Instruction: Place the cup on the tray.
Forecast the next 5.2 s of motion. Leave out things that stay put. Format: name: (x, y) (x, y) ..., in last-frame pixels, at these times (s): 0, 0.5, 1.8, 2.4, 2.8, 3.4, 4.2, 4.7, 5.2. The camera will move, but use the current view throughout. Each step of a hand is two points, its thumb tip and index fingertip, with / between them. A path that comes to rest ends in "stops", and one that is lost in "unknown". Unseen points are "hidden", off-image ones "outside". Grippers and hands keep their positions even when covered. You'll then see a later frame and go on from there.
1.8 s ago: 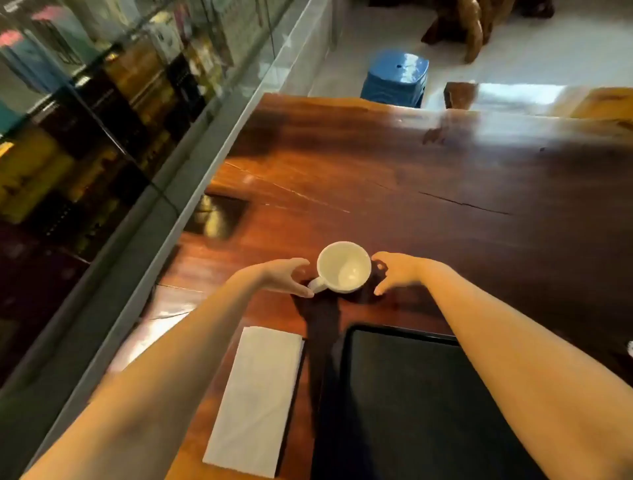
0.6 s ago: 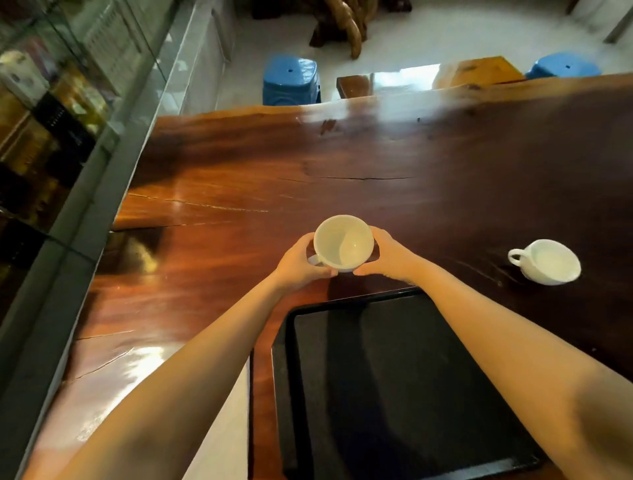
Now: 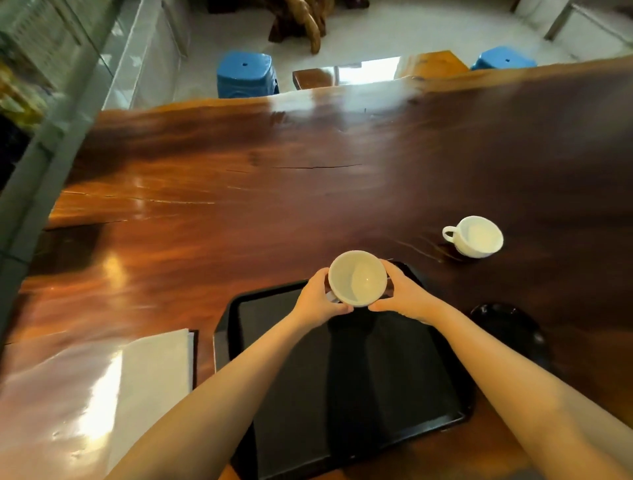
larger white cup: (357, 278) (389, 284) stops
smaller white cup: (478, 238) (478, 238) (478, 238) (478, 238) (471, 238) (476, 212) (314, 260) (290, 311) (287, 314)
left hand: (353, 306)/(338, 269) (390, 312)/(369, 277) (466, 241)/(453, 219) (448, 241)/(435, 219) (456, 250)/(457, 223) (462, 232)/(457, 202) (313, 289)/(294, 254) (292, 341)/(268, 306) (287, 347)/(258, 307)
right hand: (367, 308)/(366, 260) (404, 310)/(396, 266) (554, 255)/(526, 235) (502, 259)/(493, 232) (488, 261)/(475, 229) (503, 235)/(486, 198) (347, 276)/(317, 247) (317, 325)/(286, 293) (317, 321)/(288, 290)

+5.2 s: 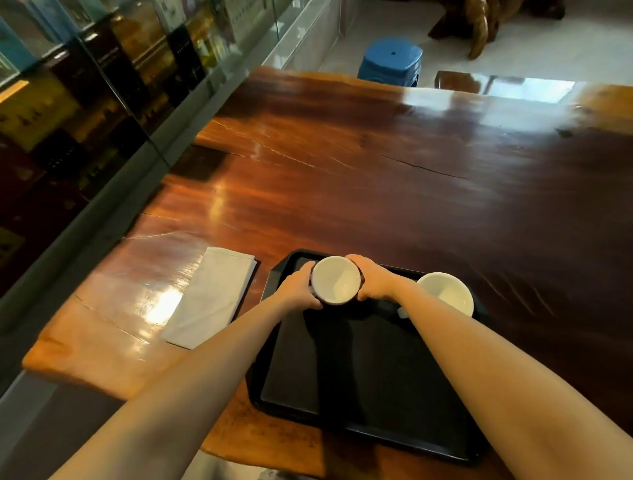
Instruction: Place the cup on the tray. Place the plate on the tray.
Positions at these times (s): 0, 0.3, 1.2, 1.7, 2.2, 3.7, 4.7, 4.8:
black saucer: (531, 423) (531, 423) (531, 423) (531, 423) (540, 410) (328, 359) (317, 348) (317, 348)
left hand: (323, 307)/(314, 265) (310, 266)/(312, 244) (602, 335)/(559, 325) (560, 387)/(525, 362) (515, 382)/(522, 358) (293, 345)/(299, 324) (279, 320)/(282, 308) (265, 322)/(267, 318)
right hand: (358, 299)/(345, 262) (383, 281)/(372, 252) outside/(628, 365) (617, 450)/(608, 428) (610, 451)/(596, 420) (368, 358)/(357, 344) (352, 341)/(354, 327) (345, 341)/(342, 326)

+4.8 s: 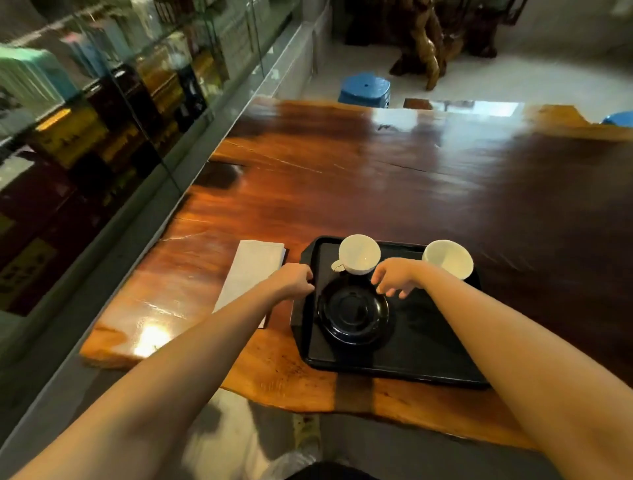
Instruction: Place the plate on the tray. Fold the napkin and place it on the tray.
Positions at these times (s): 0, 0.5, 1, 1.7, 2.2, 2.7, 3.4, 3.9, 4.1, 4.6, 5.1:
white cloth napkin: (250, 274) (250, 274) (250, 274) (250, 274) (254, 268) (262, 264) stops
left hand: (312, 286)/(311, 285) (225, 286)/(226, 271) (245, 305)/(236, 293) (240, 298)/(247, 278) (231, 285)/(241, 277) (238, 248)/(234, 255) (243, 256)/(245, 243) (224, 253)/(227, 249) (231, 252)/(232, 249) (231, 251)/(232, 253) (233, 247)/(230, 242)
right hand: (381, 291)/(374, 285) (275, 291)/(277, 282) (236, 289)/(238, 268) (237, 327)/(251, 280) (257, 275)/(259, 281) (273, 257)/(274, 266) (248, 262)/(261, 243) (275, 250)/(282, 244) (274, 248)/(279, 242) (273, 245)/(274, 241) (276, 244)/(280, 240)

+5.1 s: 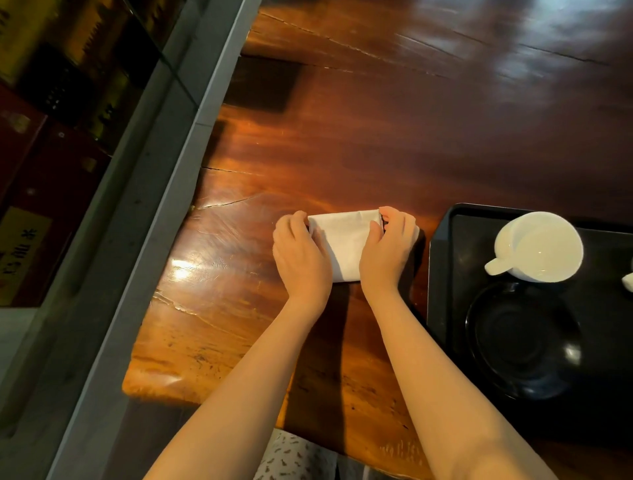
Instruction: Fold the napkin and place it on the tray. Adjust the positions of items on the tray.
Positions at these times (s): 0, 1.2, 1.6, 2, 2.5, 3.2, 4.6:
larger white cup: (628, 280) (628, 280) (628, 280) (628, 280) (628, 280) (628, 280) outside
white cloth napkin: (346, 245) (345, 235) (374, 234) (405, 234) (560, 318) outside outside
left hand: (313, 227)/(306, 216) (344, 277)/(343, 243) (353, 254)/(362, 243) (367, 286)/(418, 241) (551, 272)/(520, 271) outside outside/(632, 256)
right hand: (380, 218)/(383, 208) (369, 260)/(363, 237) (395, 238)/(379, 241) (442, 219)/(433, 215) outside outside outside

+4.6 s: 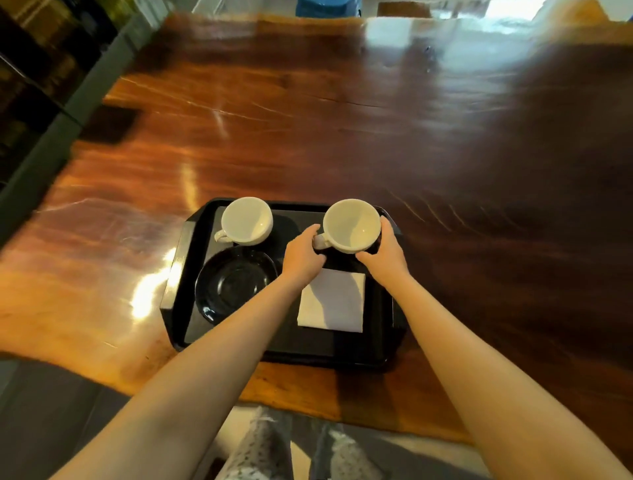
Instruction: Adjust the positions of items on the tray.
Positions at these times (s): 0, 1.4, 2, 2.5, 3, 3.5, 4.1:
larger white cup: (351, 227) (334, 226) stops
left hand: (322, 256)/(318, 225) (308, 294)/(299, 265) (222, 231)/(234, 207) (231, 218)/(249, 200) (218, 230)/(230, 204) (202, 275)/(220, 253) (199, 285)/(211, 257)
right hand: (358, 251)/(375, 215) (350, 286)/(364, 267) (250, 249)/(271, 221) (255, 255)/(274, 230) (265, 265)/(281, 242) (264, 290)/(277, 263) (302, 304)/(318, 270)

